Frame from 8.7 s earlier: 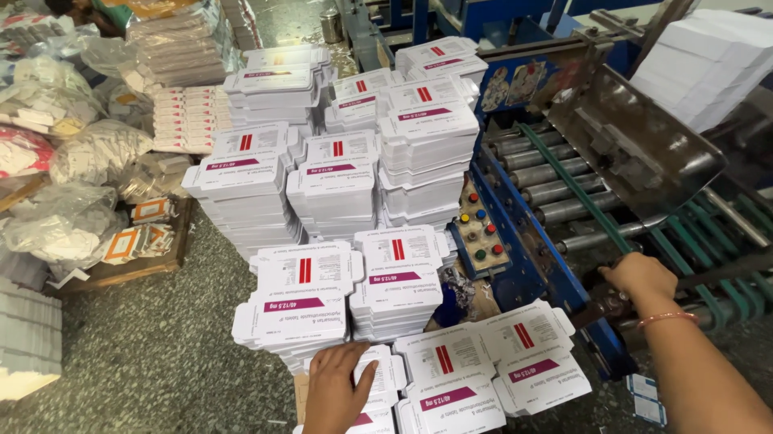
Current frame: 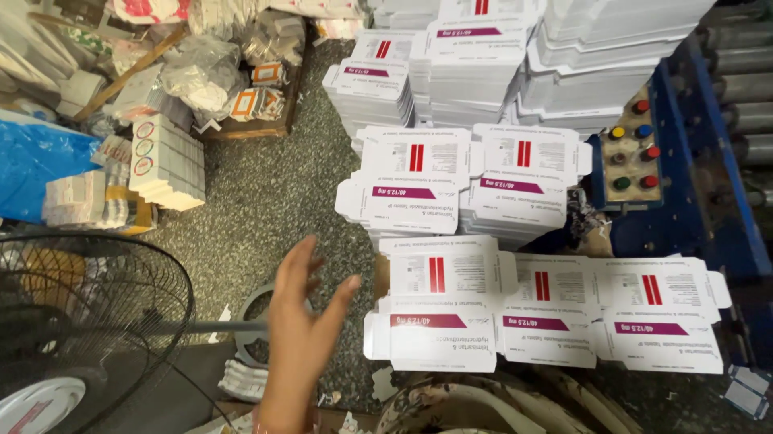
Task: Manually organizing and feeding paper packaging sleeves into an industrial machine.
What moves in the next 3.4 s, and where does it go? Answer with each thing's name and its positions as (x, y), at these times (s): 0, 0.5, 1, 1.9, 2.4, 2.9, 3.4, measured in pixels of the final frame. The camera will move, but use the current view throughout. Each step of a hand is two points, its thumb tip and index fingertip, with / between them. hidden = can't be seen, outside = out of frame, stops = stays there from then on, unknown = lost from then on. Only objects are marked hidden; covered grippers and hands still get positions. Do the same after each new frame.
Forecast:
left hand: (357, 277)/(315, 238) (371, 233)/(356, 182) (344, 210)/(338, 176) (518, 316)/(491, 247) stops

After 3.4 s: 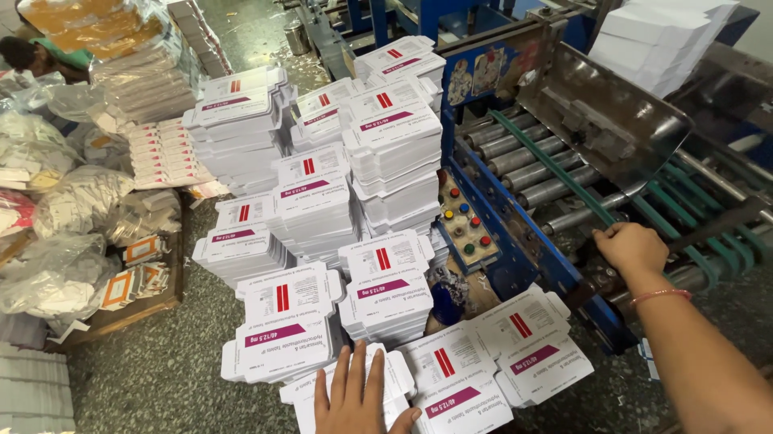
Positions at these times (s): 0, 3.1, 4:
left hand: (416, 407)/(375, 354) (558, 389)/(569, 373) (502, 366)/(517, 351)

